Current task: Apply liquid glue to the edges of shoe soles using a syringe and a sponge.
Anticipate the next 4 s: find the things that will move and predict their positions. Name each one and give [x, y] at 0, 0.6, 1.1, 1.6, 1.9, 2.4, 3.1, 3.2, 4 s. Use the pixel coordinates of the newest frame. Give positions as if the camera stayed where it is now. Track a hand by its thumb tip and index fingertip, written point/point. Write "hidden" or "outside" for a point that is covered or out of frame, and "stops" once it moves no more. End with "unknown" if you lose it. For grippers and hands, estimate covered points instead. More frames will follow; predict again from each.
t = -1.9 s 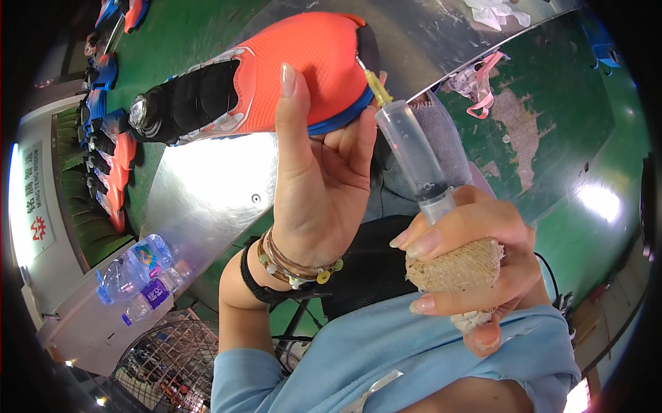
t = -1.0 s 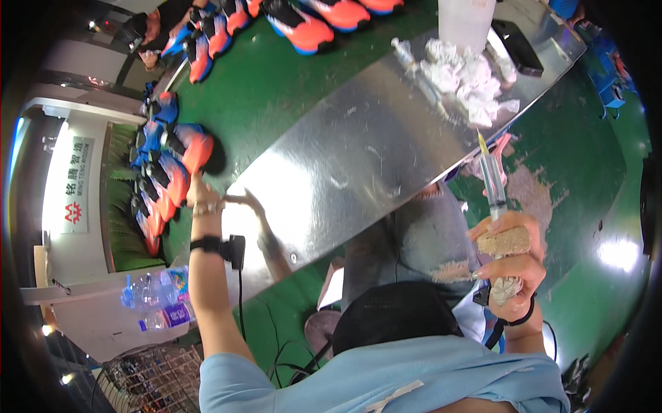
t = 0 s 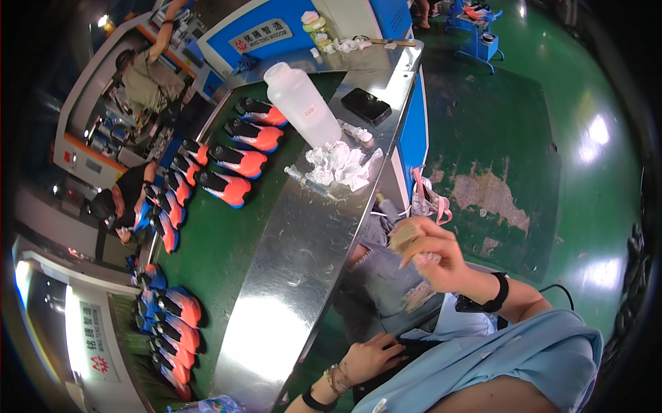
clear syringe with yellow needle: [389, 212] [340, 251] hidden hidden hidden [304, 194] [321, 188] [322, 189] hidden
tan sponge: [404, 237] [352, 272] [336, 184] [317, 189] [311, 199] [314, 204] [329, 197] [331, 197] [338, 193]
orange and blue sneaker: [224, 187] [224, 187] [224, 187] [224, 187] [224, 187] [224, 187] [232, 212] [231, 217] [242, 379]
left hand: [403, 358]/[403, 349] [389, 375]/[393, 357] [372, 356]/[365, 331] [360, 386]/[348, 371] [349, 325]/[339, 305] [228, 236]/[243, 239] [232, 239]/[239, 237] [237, 250]/[243, 243] [258, 397]/[244, 391]
right hand: [418, 256]/[408, 262] [362, 294]/[359, 291] [333, 195]/[332, 193] [313, 206]/[310, 200] [309, 219]/[306, 210] [315, 224]/[309, 215] [326, 220]/[320, 205] [329, 217]/[323, 202] [339, 190]/[341, 164]

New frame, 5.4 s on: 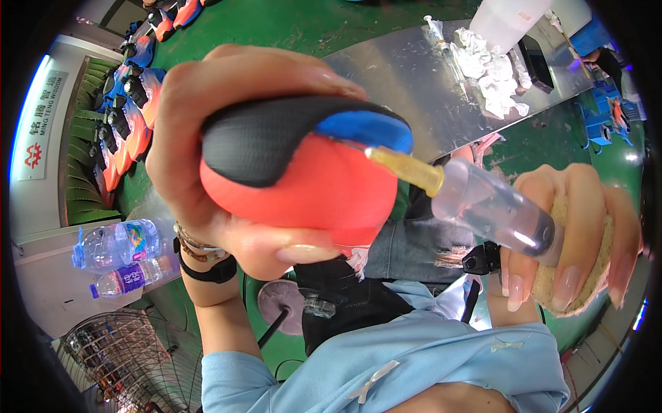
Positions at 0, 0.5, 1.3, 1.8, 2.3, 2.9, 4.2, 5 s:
clear syringe with yellow needle: [494, 210] [416, 172] [387, 190] [376, 160] [365, 167] [386, 206] [457, 188] [534, 160]
tan sponge: [574, 253] [497, 209] [429, 209] [405, 186] [391, 185] [425, 225] [475, 245] [535, 206]
orange and blue sneaker: [305, 176] [263, 139] [315, 147] [261, 148] [271, 193] [311, 204] [368, 122] [202, 71]
left hand: [340, 266]/[285, 56] [106, 205]/[173, 56] [228, 201]/[259, 147] [181, 126]/[190, 122] [220, 267]/[240, 256] [322, 285]/[343, 234] [372, 121]/[395, 126] [193, 70]/[222, 63]

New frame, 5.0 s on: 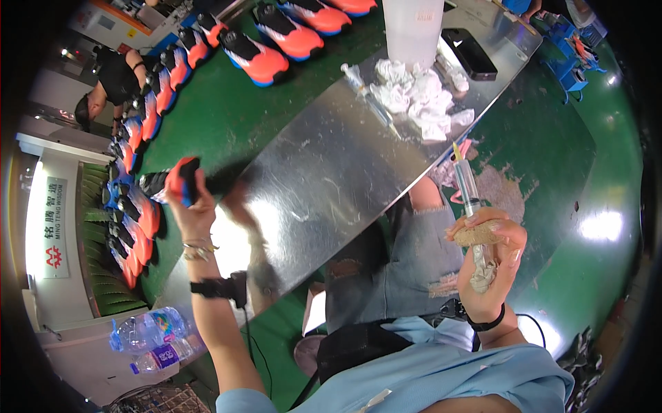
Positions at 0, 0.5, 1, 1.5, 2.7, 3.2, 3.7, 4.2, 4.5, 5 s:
clear syringe with yellow needle: [467, 184] [461, 125] [456, 122] hidden [368, 275] [338, 276] [337, 241] [302, 222] [314, 232] [337, 237]
tan sponge: [479, 233] [470, 158] [465, 153] [449, 142] [454, 349] [430, 327] [422, 289] [354, 230] [357, 239] [376, 250]
orange and blue sneaker: [174, 184] [149, 210] stops
orange and blue sneaker: [254, 58] [254, 58] [238, 65] [248, 273] [193, 332] [175, 314] [181, 263] [217, 228] [227, 226] [237, 236]
left hand: [167, 185]/[189, 170] [212, 124]/[229, 120] [231, 79]/[240, 79] [233, 346]/[246, 332] [210, 320]/[156, 263] [235, 356]/[161, 228] [187, 303]/[149, 179] [127, 222]/[112, 179] [129, 190]/[128, 158] [133, 181]/[132, 160]
right hand: [520, 254]/[493, 225] [497, 166]/[478, 147] [492, 161]/[474, 144] [472, 141]/[454, 128] [559, 363]/[490, 366] [524, 348]/[478, 349] [500, 248]/[470, 311] [411, 184]/[366, 220] [407, 198]/[354, 238] [410, 216]/[369, 245]

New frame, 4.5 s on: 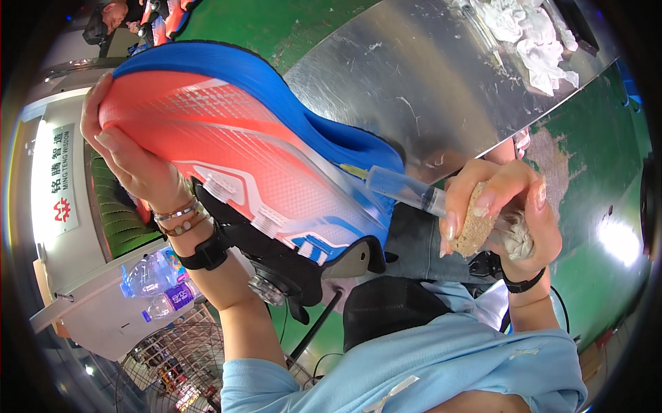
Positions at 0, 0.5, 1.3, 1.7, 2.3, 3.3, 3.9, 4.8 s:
clear syringe with yellow needle: [403, 190] [427, 196] [375, 169] [370, 201] [458, 287] [505, 241] [497, 239] [556, 71]
tan sponge: [473, 220] [478, 230] [412, 194] [412, 221] [504, 361] [509, 345] [501, 320] [570, 108]
orange and blue sneaker: [253, 160] [265, 164] [282, 178] [311, 204] [335, 194] [357, 133] [352, 108] [164, 108]
left hand: [92, 130]/[103, 80] [120, 108]/[124, 81] [223, 258]/[233, 245] [313, 291]/[329, 261] [361, 275]/[402, 199] [396, 159]/[424, 120] [395, 127]/[428, 123] outside
right hand: [558, 185]/[465, 215] [536, 199]/[467, 218] [469, 166]/[399, 159] [480, 186]/[406, 177] [588, 374]/[574, 319] [562, 388]/[515, 365] [539, 360]/[495, 326] [604, 127]/[577, 97]

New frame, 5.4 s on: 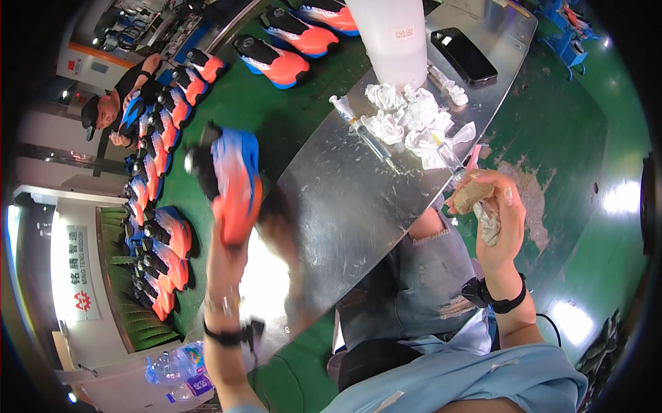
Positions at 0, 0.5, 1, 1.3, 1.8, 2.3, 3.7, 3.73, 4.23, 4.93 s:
clear syringe with yellow needle: [452, 162] [409, 238] [307, 368] [298, 363] [307, 338] [291, 313] [316, 300] [316, 298] [303, 303] [339, 345]
tan sponge: [473, 195] [451, 159] outside outside outside [341, 344] [345, 318] [343, 316] [328, 312] [370, 364]
orange and blue sneaker: [230, 181] [276, 343] [214, 385] [207, 400] [182, 389] [197, 341] [258, 286] [258, 284] [282, 315] [298, 326]
left hand: [218, 218]/[227, 204] [250, 385]/[247, 369] [198, 348]/[164, 309] [228, 382]/[171, 302] [229, 390]/[163, 294] [178, 335]/[145, 281] [185, 277]/[184, 271] [189, 284]/[189, 277] [278, 371]/[281, 358] [339, 375]/[353, 338]
right hand: [512, 191]/[477, 177] [478, 151]/[450, 140] outside outside outside [391, 318]/[339, 358] [371, 293]/[339, 307] [368, 289]/[335, 304] [352, 286]/[318, 292] [401, 353]/[359, 316]

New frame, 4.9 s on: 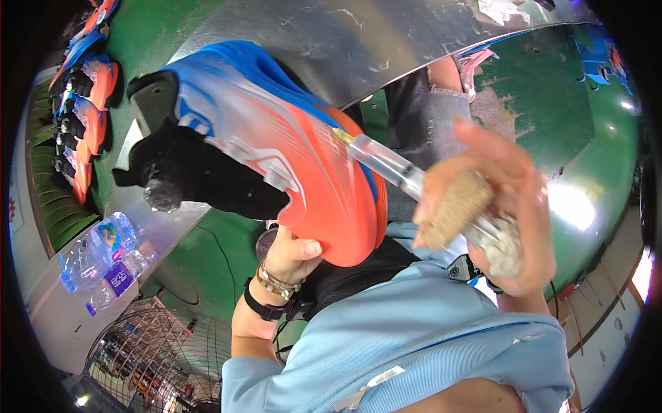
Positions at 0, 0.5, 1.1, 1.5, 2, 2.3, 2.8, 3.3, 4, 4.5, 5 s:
clear syringe with yellow needle: [385, 163] [492, 162] [502, 119] [486, 124] [475, 126] [548, 99] [523, 7] [519, 6] hidden hidden hidden
tan sponge: [455, 208] [558, 273] [551, 234] [517, 248] [500, 235] [564, 192] [530, 41] [522, 27] [500, 18] [531, 9] hidden
orange and blue sneaker: [264, 150] [296, 107] [304, 62] [290, 37] [292, 31] [230, 22] [106, 70] stops
orange and blue sneaker: hidden hidden hidden hidden hidden hidden hidden hidden [174, 187] [213, 180] hidden
left hand: [315, 250]/[331, 195] [358, 151]/[377, 90] [370, 68]/[389, 37] [334, 27]/[378, 37] [344, 25]/[378, 32] [268, 10]/[297, 11] [150, 18]/[157, 18] outside [186, 291]/[193, 264] [130, 240]/[127, 223] unknown
right hand: [545, 178]/[444, 102] [632, 252]/[628, 164] [624, 257]/[623, 183] [576, 293]/[586, 228] [560, 282]/[525, 222] [596, 276]/[601, 178] [571, 71]/[545, 41] [531, 46]/[521, 24] [521, 25]/[499, 5] [572, 24]/outside unknown

